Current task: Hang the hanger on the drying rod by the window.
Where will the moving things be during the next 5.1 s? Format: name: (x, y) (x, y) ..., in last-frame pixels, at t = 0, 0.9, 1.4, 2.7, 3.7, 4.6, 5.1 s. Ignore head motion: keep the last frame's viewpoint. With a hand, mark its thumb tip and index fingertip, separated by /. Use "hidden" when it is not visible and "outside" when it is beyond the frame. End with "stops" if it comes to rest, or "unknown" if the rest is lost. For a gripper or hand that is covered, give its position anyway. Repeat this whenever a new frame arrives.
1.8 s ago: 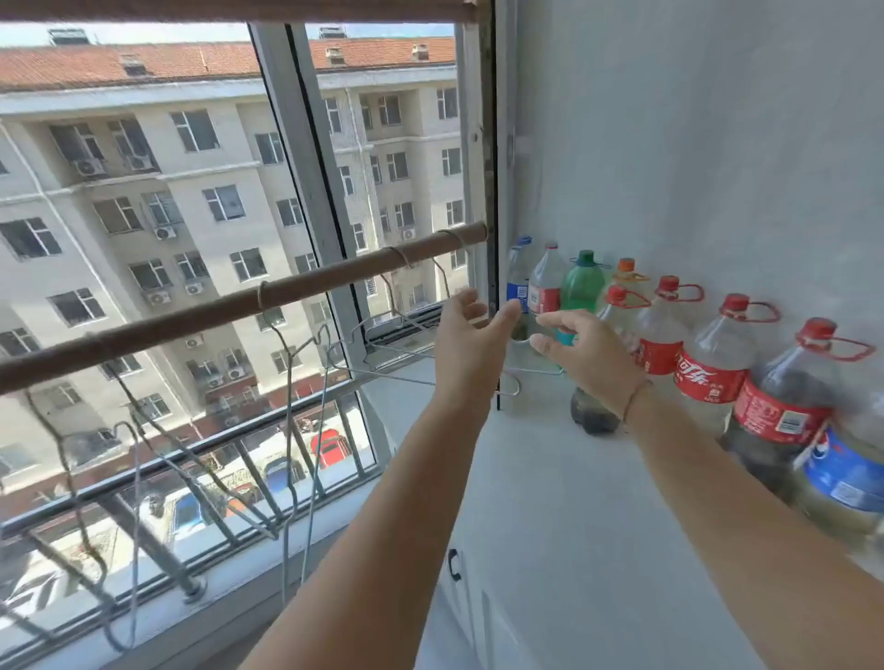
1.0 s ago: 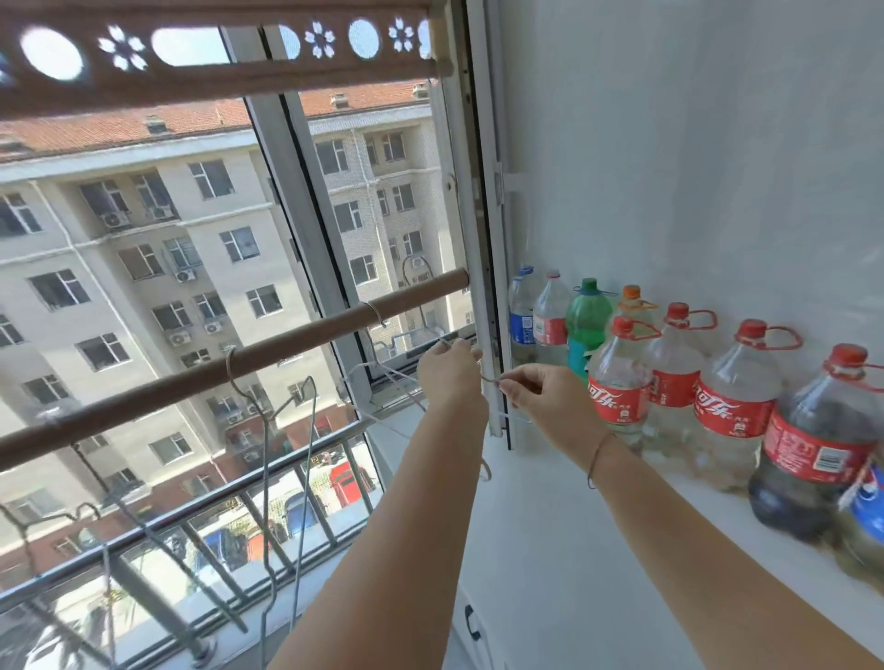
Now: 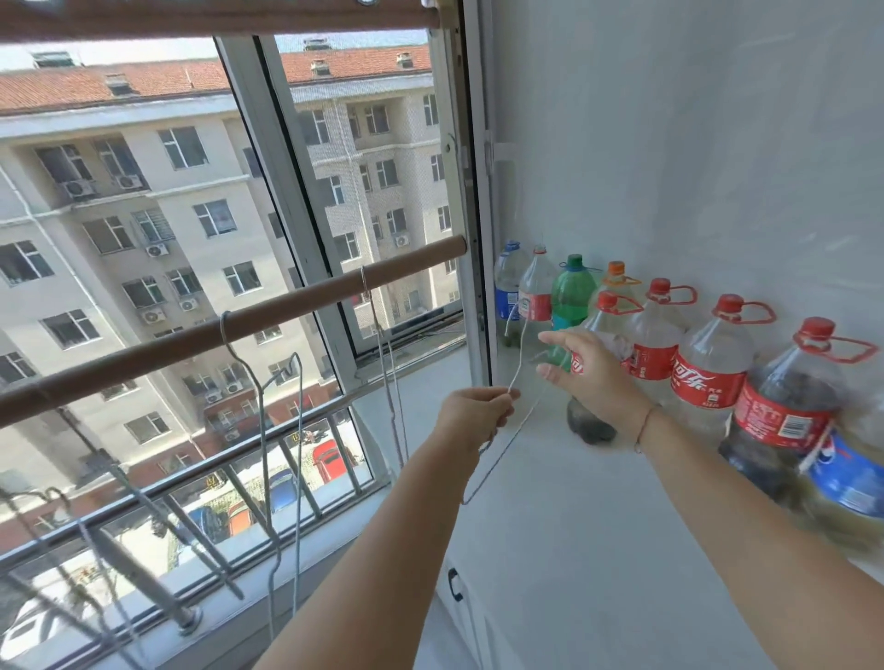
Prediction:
white wire hanger: (508, 401) (504, 327) (485, 349) (471, 347) (463, 342) stops
white wire hanger: (389, 387) (389, 387) (389, 387) (389, 387) (349, 363) (450, 494) (467, 499)
left hand: (507, 400)/(517, 396) (504, 296)/(511, 303) (486, 324)/(491, 327) (467, 329)/(473, 329) (365, 341)/(376, 337) (419, 514)/(437, 508) (414, 501)/(435, 505)
right hand: (539, 365)/(538, 338) (549, 331)/(545, 347) (526, 350)/(523, 362) (515, 346)/(512, 356) (380, 371)/(376, 376) (471, 485)/(467, 448) (510, 488)/(508, 489)

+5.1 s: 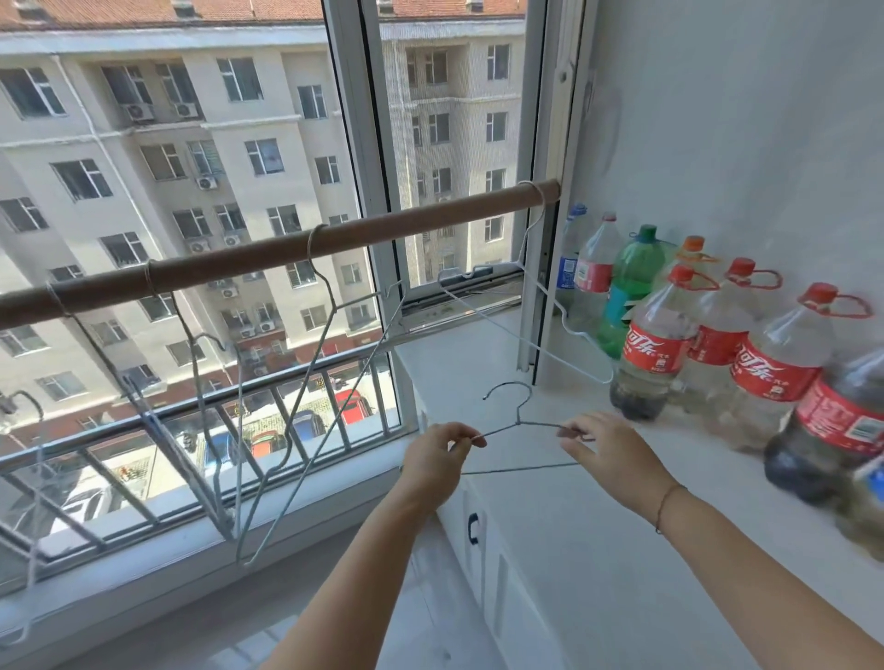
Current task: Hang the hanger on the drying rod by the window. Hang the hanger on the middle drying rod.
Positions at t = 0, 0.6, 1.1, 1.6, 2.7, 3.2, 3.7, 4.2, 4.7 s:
white wire hanger: (519, 442) (506, 326) (469, 291) (463, 310) stops
gray wire hanger: (210, 401) (210, 401) (210, 401) (210, 401) (202, 417) (200, 366) (253, 428) (271, 501) (261, 485)
left hand: (467, 437)/(489, 442) (530, 331)/(539, 327) (496, 289)/(504, 283) (455, 291)/(461, 285) (190, 404)/(208, 385) (227, 360)/(226, 333) (260, 435)/(271, 413) (224, 477)/(240, 471) (255, 447)/(264, 449)
right hand: (562, 439)/(559, 440) (543, 343)/(528, 355) (506, 288)/(497, 315) (487, 300)/(498, 277) (188, 488)/(197, 470) (215, 414)/(204, 397) (290, 441)/(298, 428) (311, 486)/(313, 471) (335, 487)/(316, 485)

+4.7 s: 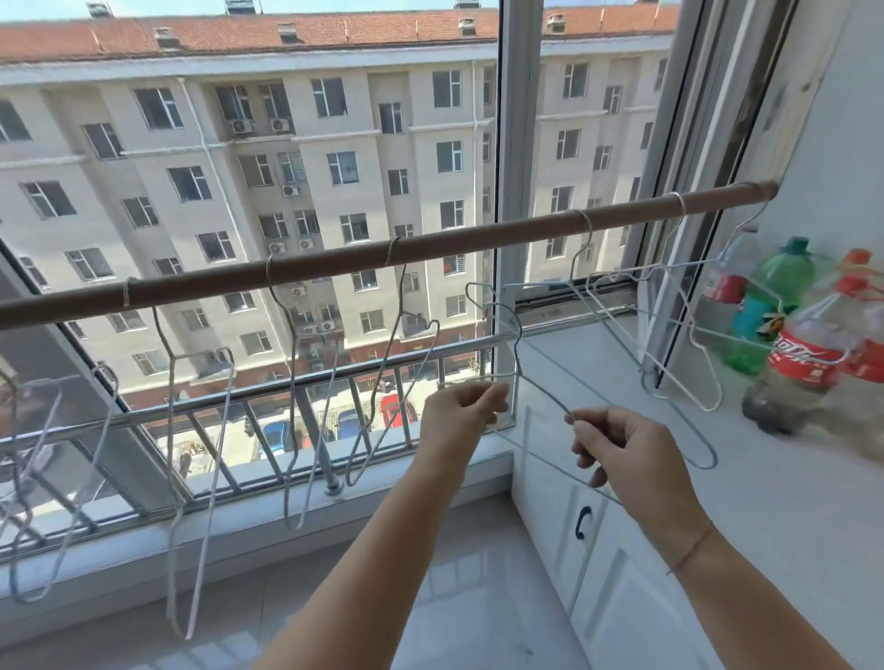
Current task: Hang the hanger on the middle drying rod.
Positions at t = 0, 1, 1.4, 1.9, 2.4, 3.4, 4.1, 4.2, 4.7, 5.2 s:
gray wire hanger: (522, 412) (516, 327) (526, 332) stops
gray wire hanger: (394, 366) (394, 366) (409, 348) (394, 329) (403, 411) (442, 407) (412, 351) (409, 356) (385, 372) (385, 372)
left hand: (504, 385)/(504, 390) (497, 297)/(501, 293) (424, 330)/(421, 328) (418, 303)/(421, 302) (408, 396)/(418, 393) (460, 394)/(465, 395) (436, 316)/(438, 317) (430, 322)/(434, 325) (354, 325)/(360, 320) (120, 379)/(118, 357)
right hand: (579, 423)/(567, 418) (547, 334)/(546, 311) (430, 388)/(438, 372) (421, 344)/(419, 343) (443, 396)/(439, 394) (461, 412)/(450, 412) (443, 342)/(426, 336) (438, 347)/(423, 340) (407, 354)/(407, 326) (229, 430)/(214, 415)

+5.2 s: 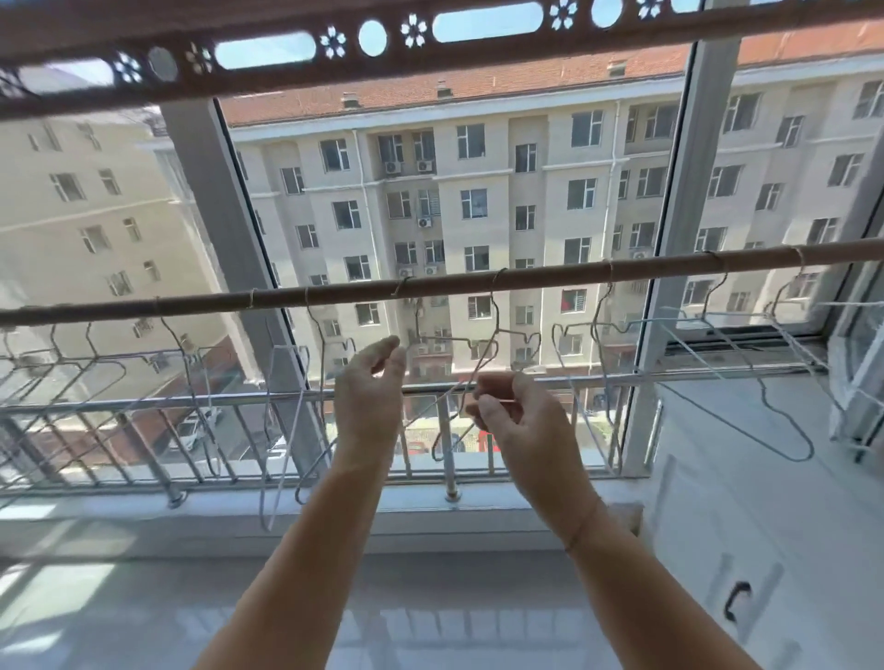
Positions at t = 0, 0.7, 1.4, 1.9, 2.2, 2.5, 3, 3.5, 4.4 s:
pale pink wire hanger: (412, 387) (389, 395) (406, 431) (419, 471) (416, 485) (424, 439) (402, 372) (403, 382) (291, 405)
pale pink wire hanger: (283, 407) (283, 407) (283, 407) (283, 407) (283, 407) (283, 407) (283, 407) (283, 407) (265, 406)
left hand: (406, 347)/(398, 333) (395, 369)/(394, 375) (414, 404)/(422, 404) (386, 451)/(401, 457) (389, 432)/(391, 427) (444, 410)/(453, 418) (435, 330)/(437, 334) (416, 346)/(423, 348) (251, 369)/(249, 374)
right hand: (480, 395)/(473, 381) (362, 413)/(366, 401) (430, 404)/(426, 409) (447, 446)/(450, 434) (458, 463)/(450, 470) (445, 431)/(432, 432) (434, 354)/(421, 345) (426, 369)/(442, 347) (195, 402)/(203, 379)

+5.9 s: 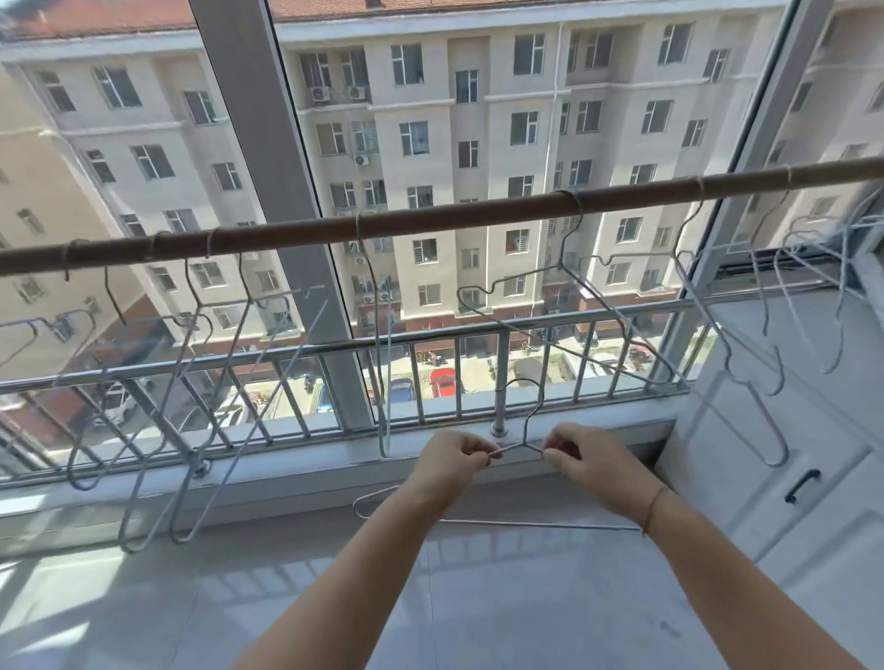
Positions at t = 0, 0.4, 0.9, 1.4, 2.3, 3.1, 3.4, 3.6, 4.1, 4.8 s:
pale pink wire hanger: (518, 483) (540, 434) (521, 345) (492, 333) (464, 350) stops
pale pink wire hanger: (249, 366) (249, 366) (249, 366) (249, 366) (249, 366) (286, 383) (311, 363) (316, 403) (346, 479) (333, 485)
left hand: (484, 452)/(500, 449) (548, 414)/(557, 427) (518, 278)/(521, 283) (497, 276)/(500, 282) (301, 274)/(310, 274) (247, 338)/(244, 334) (269, 316)/(274, 314) (289, 366)/(297, 365) (280, 475)/(304, 477) (318, 462)/(327, 483)
right hand: (545, 449)/(544, 456) (556, 431)/(556, 438) (534, 320)/(519, 306) (511, 318)/(496, 310) (353, 327)/(350, 296) (185, 383)/(175, 390) (225, 354)/(233, 356) (272, 380)/(268, 388) (346, 462)/(355, 428) (343, 499)/(325, 501)

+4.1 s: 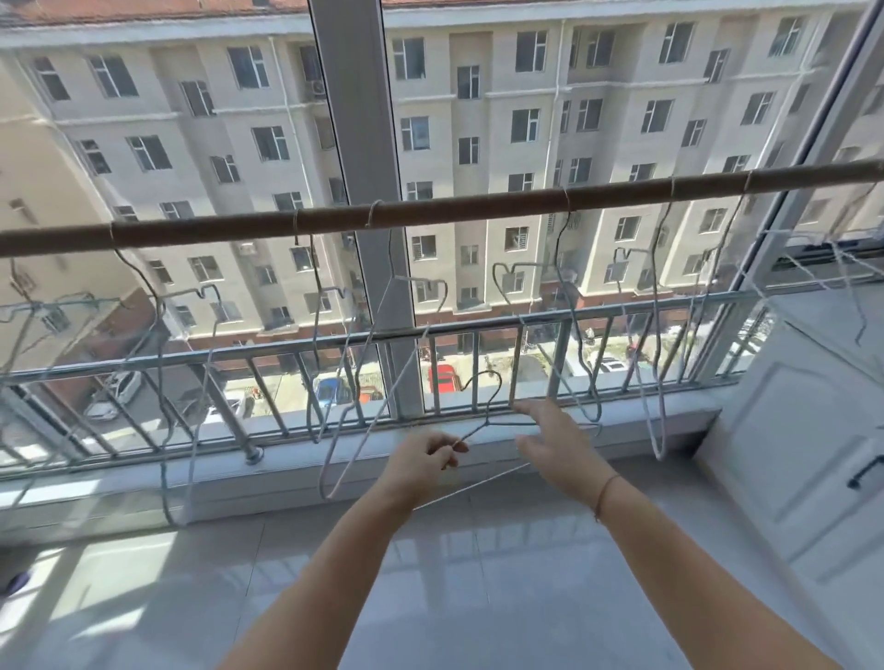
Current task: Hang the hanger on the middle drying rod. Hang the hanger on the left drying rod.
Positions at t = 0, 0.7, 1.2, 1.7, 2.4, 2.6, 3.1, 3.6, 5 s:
pale pink wire hanger: (483, 453) (514, 452) (521, 333) (510, 345) (493, 342) stops
pale pink wire hanger: (387, 345) (387, 345) (387, 345) (387, 345) (381, 364) (375, 351) (391, 363) (384, 455) (411, 349)
left hand: (446, 445)/(467, 447) (526, 426)/(534, 446) (535, 286)/(549, 289) (515, 291)/(525, 300) (383, 318)/(397, 321) (384, 315)/(392, 304) (398, 328)/(406, 318) (359, 445)/(377, 444) (418, 293)/(431, 293)
right hand: (516, 432)/(512, 401) (554, 461)/(538, 463) (546, 326)/(521, 307) (526, 322)/(503, 314) (362, 392)/(376, 374) (369, 380)/(365, 378) (408, 374)/(400, 372) (421, 430)/(428, 399) (424, 331)/(406, 325)

